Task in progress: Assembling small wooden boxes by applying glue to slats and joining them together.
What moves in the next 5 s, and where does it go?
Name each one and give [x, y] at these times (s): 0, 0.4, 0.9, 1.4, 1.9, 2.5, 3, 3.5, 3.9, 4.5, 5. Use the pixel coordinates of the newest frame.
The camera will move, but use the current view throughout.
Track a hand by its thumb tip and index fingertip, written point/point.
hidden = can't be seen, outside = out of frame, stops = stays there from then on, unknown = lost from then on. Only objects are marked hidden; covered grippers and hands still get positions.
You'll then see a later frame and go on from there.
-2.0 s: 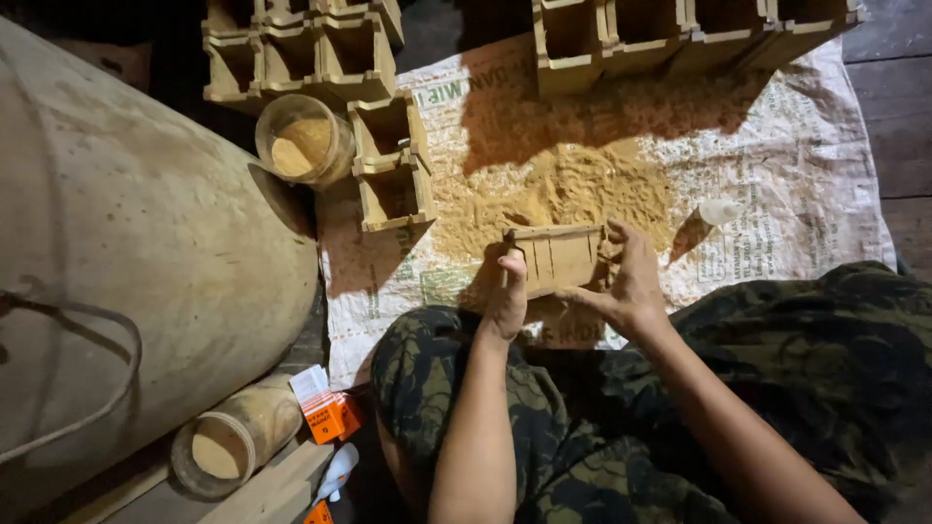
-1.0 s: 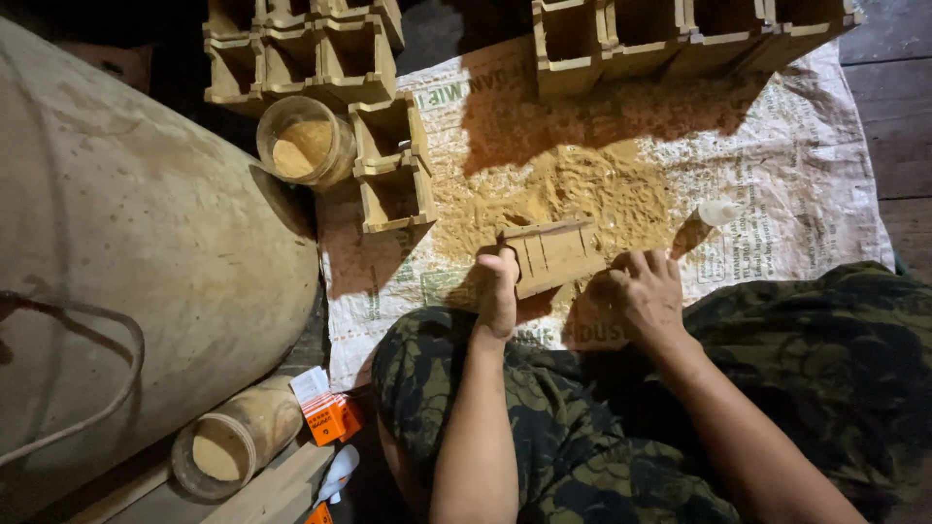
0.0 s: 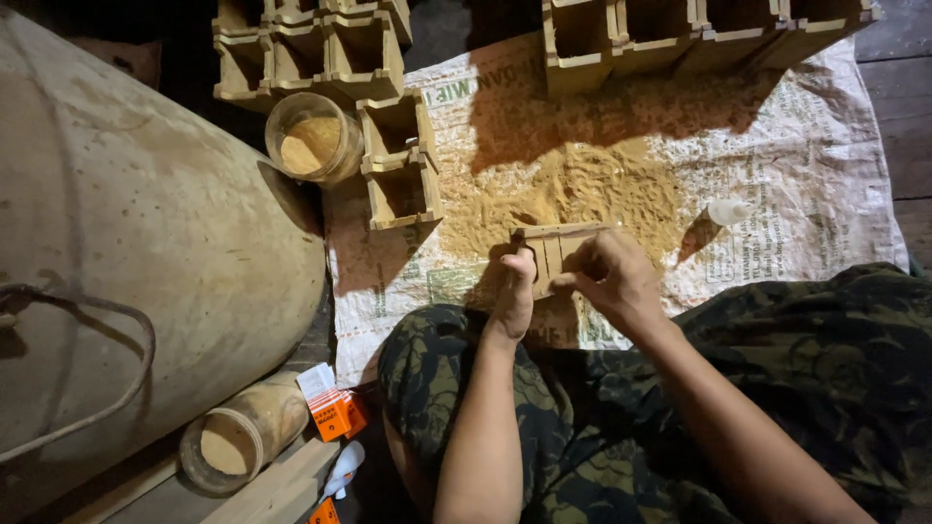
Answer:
left hand: [521, 264]/[522, 241] [515, 262]/[539, 241] [511, 260]/[526, 240] [509, 262]/[530, 242] [516, 263]/[531, 242] [517, 262]/[531, 242] [518, 258]/[537, 252] [515, 262]/[526, 240] [514, 260]/[530, 246] [519, 260]/[523, 238] [516, 258]/[525, 237]
right hand: [559, 278]/[572, 266] [547, 270]/[569, 256] [608, 255]/[623, 250] [616, 279]/[625, 246] [581, 294]/[613, 243] [571, 293]/[604, 225] [629, 295]/[632, 287] [559, 293]/[569, 284] [552, 283]/[574, 256] [547, 288]/[565, 248] [536, 281]/[567, 248]

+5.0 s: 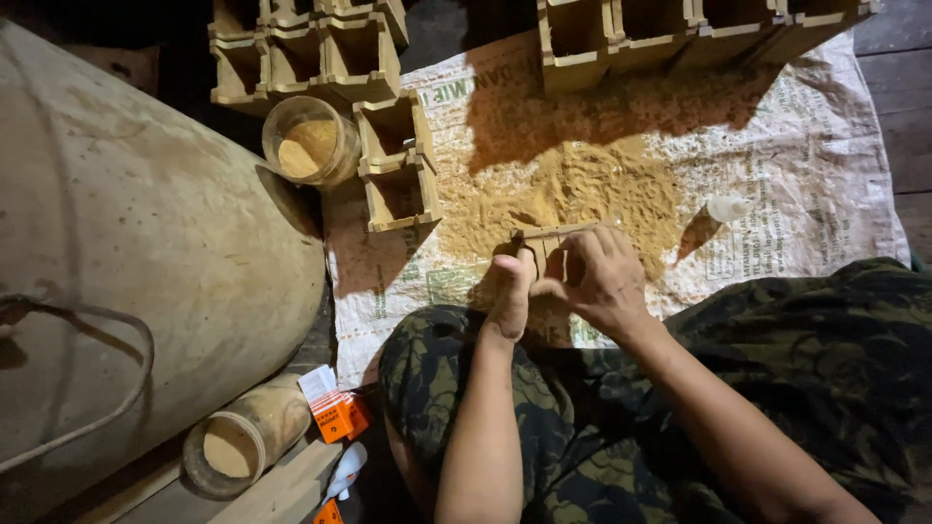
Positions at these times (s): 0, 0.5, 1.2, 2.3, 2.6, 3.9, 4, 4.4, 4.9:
small white glue bottle: [725, 208] [725, 208] [725, 208] [725, 208] [725, 208] [663, 275] [639, 299] [591, 323] [587, 326]
left hand: [516, 259]/[525, 238] [513, 262]/[548, 270] [514, 264]/[545, 254] [523, 260]/[537, 239] [528, 268]/[544, 250] [501, 266]/[537, 275] [507, 244]/[557, 246] [497, 262]/[540, 267] [496, 265]/[531, 274]
right hand: [536, 283]/[566, 250] [630, 249]/[637, 245] [592, 280]/[608, 253] [565, 290]/[607, 222] [577, 259]/[616, 216] [645, 287]/[673, 263] [625, 310]/[646, 286] [599, 328]/[598, 316] [597, 335]/[595, 322]

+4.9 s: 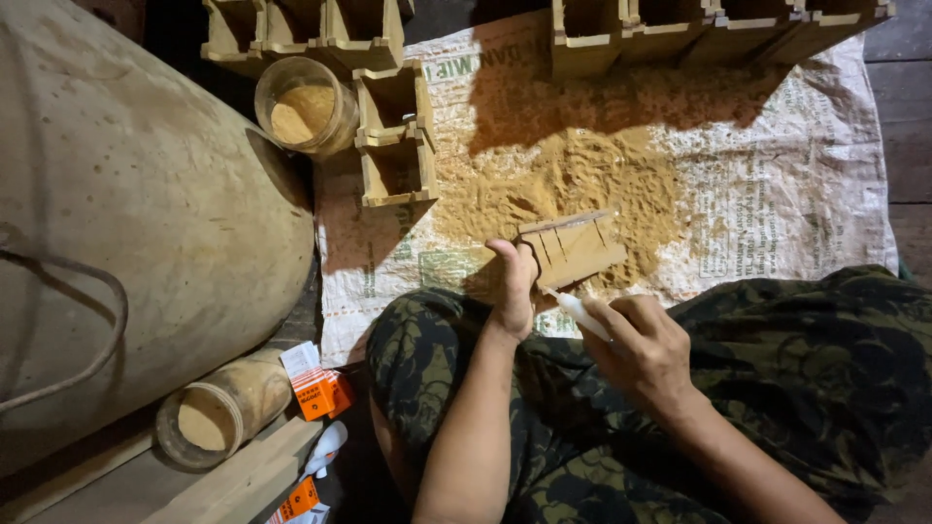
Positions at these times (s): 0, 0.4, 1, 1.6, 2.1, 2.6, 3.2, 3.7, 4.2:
small white glue bottle: [582, 314] [576, 315] [573, 316] [573, 318] [578, 316] [587, 311] [602, 308] [614, 308] [625, 306]
left hand: [490, 250]/[525, 262] [490, 252]/[530, 246] [489, 248]/[532, 262] [489, 253]/[523, 241] [491, 254]/[537, 252] [492, 242]/[526, 264] [493, 248]/[532, 257] [492, 237]/[538, 237] [491, 245]/[529, 270]
right hand: [590, 325]/[590, 311] [586, 330]/[582, 311] [581, 333]/[579, 318] [582, 331]/[580, 319] [585, 332]/[583, 319] [597, 330]/[591, 311] [608, 321]/[606, 307] [615, 317]/[615, 305] [621, 314]/[623, 302]

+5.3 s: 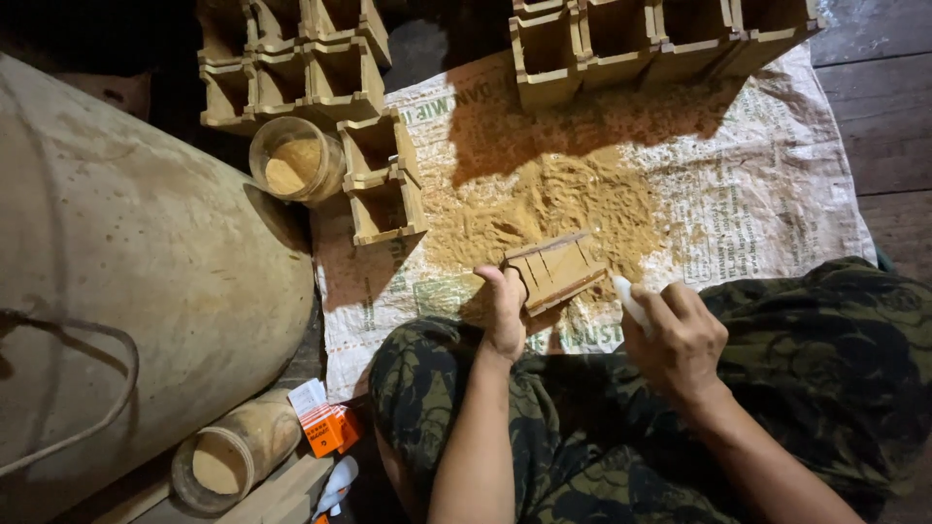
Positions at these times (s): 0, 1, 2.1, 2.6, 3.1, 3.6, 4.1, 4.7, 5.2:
small grooved wooden box: [555, 272] [488, 252] [526, 262] [460, 254] [497, 247] [523, 252] [531, 258] [538, 257] [540, 258]
small white glue bottle: [632, 303] [682, 215] stops
left hand: [485, 251]/[526, 252] [498, 281]/[485, 286] [508, 274]/[469, 274] [447, 271]/[438, 254] [484, 262]/[484, 267] [510, 267]/[511, 272] [511, 268]/[495, 257] [518, 272]/[520, 271] [521, 272]/[503, 261]
right hand: [628, 306]/[632, 297] [681, 226]/[693, 210] [577, 274]/[567, 245] [566, 264]/[543, 237] [586, 252]/[588, 246] [571, 270]/[575, 251] [580, 274]/[580, 259] [582, 277]/[586, 262] [587, 273]/[588, 263]

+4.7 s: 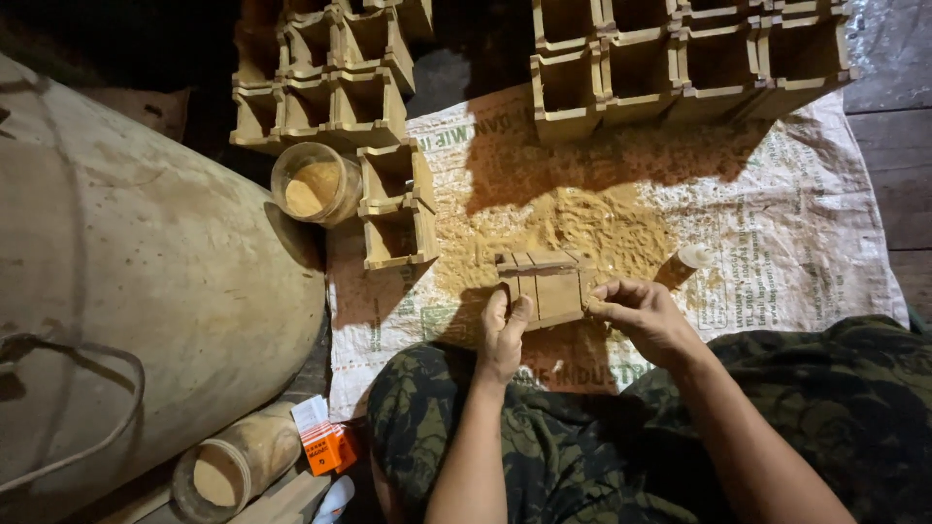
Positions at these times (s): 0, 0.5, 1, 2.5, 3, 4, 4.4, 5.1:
small grooved wooden box: [543, 288] [546, 289] [546, 291] [525, 280] [530, 285] [542, 285] [550, 285] [519, 274]
left hand: [521, 302]/[524, 300] [525, 303]/[510, 288] [528, 308]/[528, 301] [507, 291]/[488, 286] [509, 294]/[493, 287] [520, 292]/[522, 312] [537, 296]/[536, 313] [496, 275]/[502, 299]
right hand: [585, 313]/[590, 298] [591, 309]/[592, 299] [590, 317]/[593, 301] [613, 324]/[589, 290] [594, 304]/[599, 305] [583, 298]/[592, 291] [573, 314]/[594, 293] [588, 312]/[586, 296]

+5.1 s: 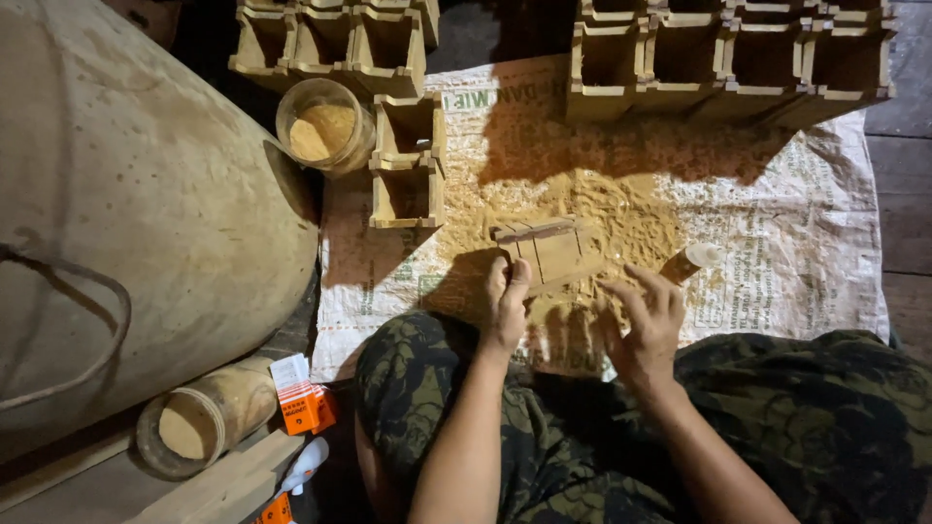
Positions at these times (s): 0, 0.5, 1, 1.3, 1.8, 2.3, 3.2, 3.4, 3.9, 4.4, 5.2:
small grooved wooden box: [543, 253] [548, 258] [561, 264] [558, 265] [560, 266] [560, 265] [556, 258] [558, 259] [563, 265] [568, 268] [578, 265]
left hand: [520, 251]/[521, 277] [510, 251]/[512, 246] [526, 267]/[525, 261] [526, 260]/[529, 244] [516, 261]/[522, 251] [519, 259]/[525, 252] [492, 263]/[514, 248] [500, 263]/[527, 252] [507, 258]/[529, 238] [511, 264]/[532, 253] [562, 296]/[542, 279]
right hand: [601, 300]/[603, 283] [612, 289]/[603, 294] [591, 277]/[587, 276] [572, 310]/[573, 283] [585, 311]/[594, 282] [566, 322]/[570, 292] [594, 311]/[608, 308] [621, 290]/[624, 298] [555, 317]/[554, 300] [564, 317]/[568, 292] [541, 338]/[553, 302]

